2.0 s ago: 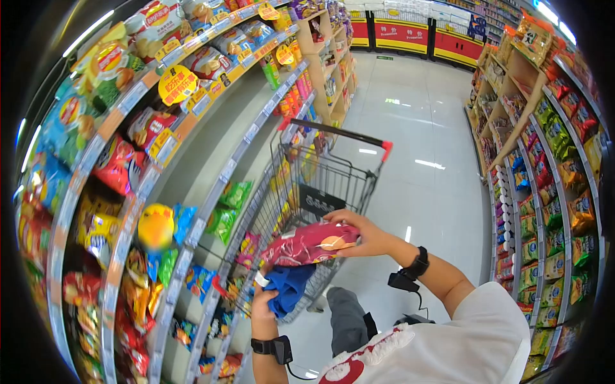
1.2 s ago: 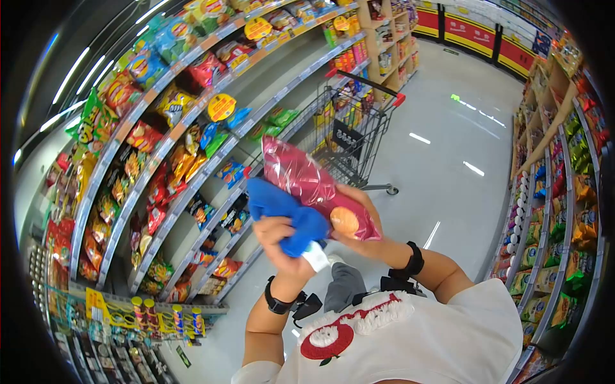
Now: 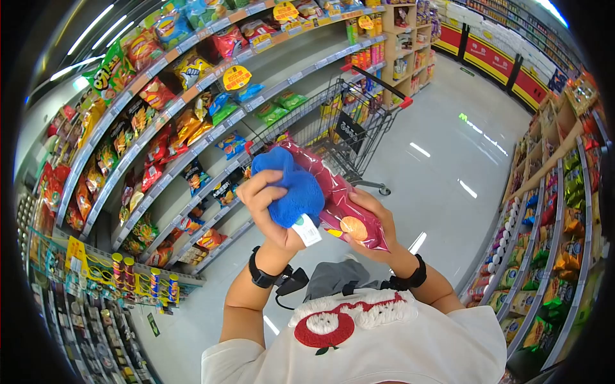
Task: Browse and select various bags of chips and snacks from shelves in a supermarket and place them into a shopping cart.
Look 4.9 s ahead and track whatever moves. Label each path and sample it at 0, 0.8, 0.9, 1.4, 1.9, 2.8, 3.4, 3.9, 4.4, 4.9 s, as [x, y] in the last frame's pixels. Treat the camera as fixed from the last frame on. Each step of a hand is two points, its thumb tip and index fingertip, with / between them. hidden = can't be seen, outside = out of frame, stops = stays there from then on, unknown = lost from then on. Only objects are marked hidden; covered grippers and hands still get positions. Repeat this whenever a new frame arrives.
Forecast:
maroon Lay's ridged chip bag: [338, 202] [355, 241] [341, 241] [354, 279] [361, 275] [353, 244] [395, 209] [367, 229] [382, 223] [392, 228]
blue cloth with white tag: [293, 187] [336, 197] [318, 202] [331, 264] [328, 284] [327, 229] [370, 246] [342, 233] [341, 254] [343, 206]
left hand: [316, 207]/[282, 192] [339, 224]/[343, 202] [316, 213]/[320, 194] [347, 239]/[353, 236] [352, 255]/[364, 258] [318, 219]/[317, 205] [376, 264]/[362, 222] [329, 206]/[327, 172] [348, 211]/[361, 215] [322, 196]/[342, 188]
right hand: [346, 234]/[354, 195] [347, 248]/[352, 225] [345, 260]/[340, 241] [365, 289]/[352, 270] [365, 264]/[375, 234] [350, 266]/[350, 224] [398, 236]/[401, 195] [372, 256]/[370, 219] [389, 247]/[388, 202] [395, 242]/[403, 201]

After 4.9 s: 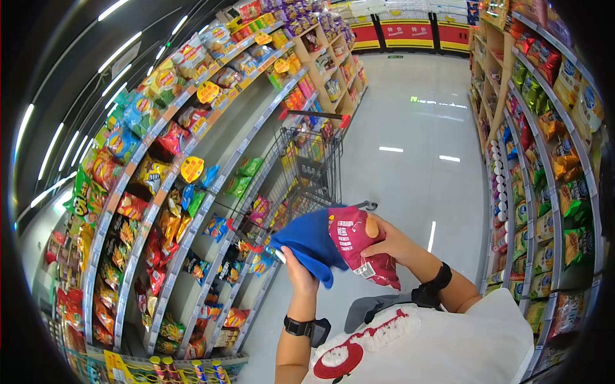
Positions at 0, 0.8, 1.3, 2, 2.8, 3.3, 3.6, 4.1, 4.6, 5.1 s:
maroon Lay's ridged chip bag: [359, 244] [360, 225] [357, 210] [314, 215] [315, 236] [317, 243] [308, 242] stops
blue cloth with white tag: [309, 245] [307, 272] [276, 261] [244, 231] [263, 219] [279, 227] [252, 186] [267, 126] [299, 153] [313, 167]
left hand: [286, 245]/[304, 230] [327, 273]/[322, 249] [317, 273]/[306, 251] [268, 228]/[253, 213] [265, 218]/[269, 219] [276, 221]/[280, 224] [268, 191]/[268, 189] [275, 146]/[273, 143] [295, 173]/[296, 172] [270, 229]/[271, 239]
right hand: [364, 255]/[357, 217] [339, 251]/[341, 214] [318, 238]/[319, 214] [255, 202]/[259, 196] [270, 211]/[275, 200] [279, 214]/[283, 208] [259, 182]/[258, 185] [288, 132]/[280, 130] [314, 160]/[305, 153] [319, 177]/[319, 172]

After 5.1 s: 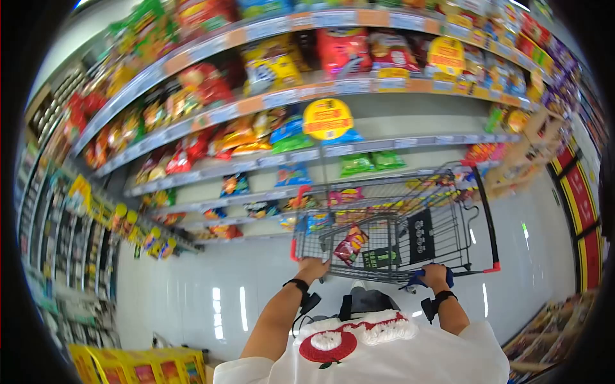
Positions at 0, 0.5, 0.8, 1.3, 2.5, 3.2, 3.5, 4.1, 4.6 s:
blue cloth with white tag: [428, 278] [409, 302] [392, 325] [372, 311] [363, 286] stops
wire shopping cart with red corners: [389, 230] [378, 249] [362, 262] [339, 254] [338, 237] stops
orange and white chip bag: [238, 142] [238, 142] [238, 142] [238, 142] [238, 142] [241, 137] [238, 142] [216, 171] [248, 219]
left hand: [329, 263]/[318, 266] [312, 302]/[302, 295] [288, 312]/[280, 299] [264, 303]/[260, 293] [219, 181]/[219, 167] [224, 148]/[228, 144] [220, 156]/[223, 150] [185, 197]/[187, 178] [218, 229]/[221, 218]
right hand: [419, 278]/[424, 272] [402, 304]/[411, 295] [384, 321]/[389, 312] [361, 309]/[364, 299] [246, 175]/[251, 153] [244, 140]/[256, 134] [243, 148]/[249, 147] [219, 196]/[219, 193] [246, 235]/[247, 232]

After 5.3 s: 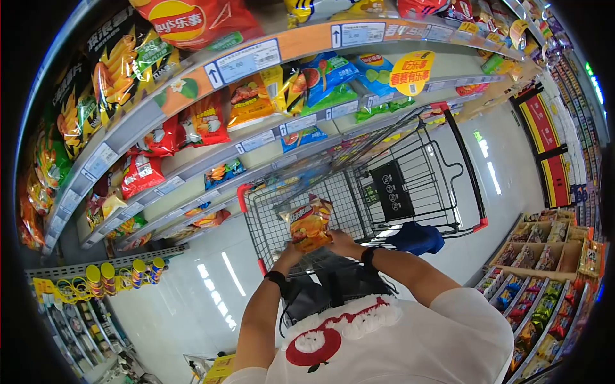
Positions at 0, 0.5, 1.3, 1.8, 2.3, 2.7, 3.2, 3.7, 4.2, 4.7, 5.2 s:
yellow and black snack bag: [286, 89] [286, 89] [286, 89] [290, 85] [278, 90] [281, 93] [282, 118] [302, 191] [310, 213] [316, 216] [319, 216]
left hand: [306, 249]/[292, 243] [307, 265]/[305, 263] [264, 154]/[255, 135] [270, 126]/[263, 110] [288, 121]/[286, 109] [277, 123]/[266, 103] [279, 156]/[261, 129] [288, 231]/[284, 204] [300, 235]/[298, 231] [317, 249]/[313, 230] [318, 250]/[317, 234]
right hand: [325, 244]/[328, 234] [335, 257]/[334, 257] [349, 146]/[346, 142] [312, 111]/[328, 83] [297, 134]/[294, 94] [298, 102]/[307, 88] [323, 144]/[325, 142] [333, 207]/[330, 199] [321, 230]/[317, 225] [331, 234]/[333, 234] [336, 237]/[340, 235]

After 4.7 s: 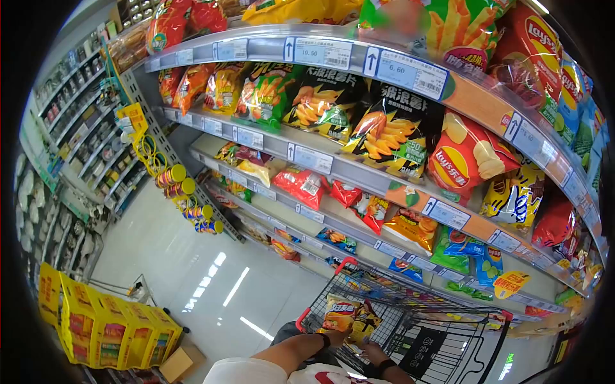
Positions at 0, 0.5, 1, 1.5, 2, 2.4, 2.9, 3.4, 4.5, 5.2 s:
yellow and black snack bag: [363, 324] [365, 326] [355, 336] [355, 336] [355, 336] [355, 336] [355, 336] hidden hidden hidden
red snack bag: [301, 184] [301, 184] [301, 184] [305, 186] [311, 186] [284, 227] [342, 305] [381, 322] [353, 331] [353, 331]
left hand: [340, 344]/[351, 330] [344, 345]/[352, 335] [337, 285]/[347, 277] [279, 197]/[280, 166] [272, 189]/[277, 166] [236, 211]/[243, 200] [315, 280]/[319, 277] [369, 303]/[372, 302] [309, 244]/[315, 241] [238, 157]/[240, 157]
right hand: [360, 344]/[360, 345] [359, 349]/[362, 350] [380, 341]/[379, 345] [307, 211]/[321, 203] [327, 195]/[339, 194] [324, 239]/[328, 235] [372, 327]/[371, 328] [392, 339]/[393, 343] [340, 275]/[346, 272] [255, 163]/[264, 170]

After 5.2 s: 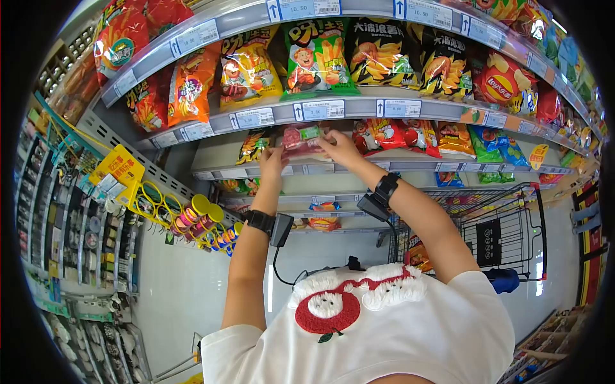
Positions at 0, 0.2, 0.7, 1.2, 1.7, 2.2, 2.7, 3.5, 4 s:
maroon Lay's bag with green label: [302, 138] [311, 149] [374, 185] [453, 218] [469, 234] [443, 242] [455, 237] stops
left hand: [280, 146]/[278, 146] [292, 158]/[296, 156] [372, 199]/[368, 179] [443, 233]/[448, 212] [465, 245]/[465, 230] [444, 249]/[435, 240] [454, 229]/[447, 217] [367, 152]/[355, 133] [374, 148]/[364, 122]
right hand: [316, 140]/[324, 144] [331, 156]/[339, 160] [397, 210]/[400, 197] [456, 239]/[462, 226] [471, 244]/[471, 241] [447, 249]/[445, 251] [462, 228]/[472, 219] [408, 148]/[414, 136] [409, 132]/[407, 127]

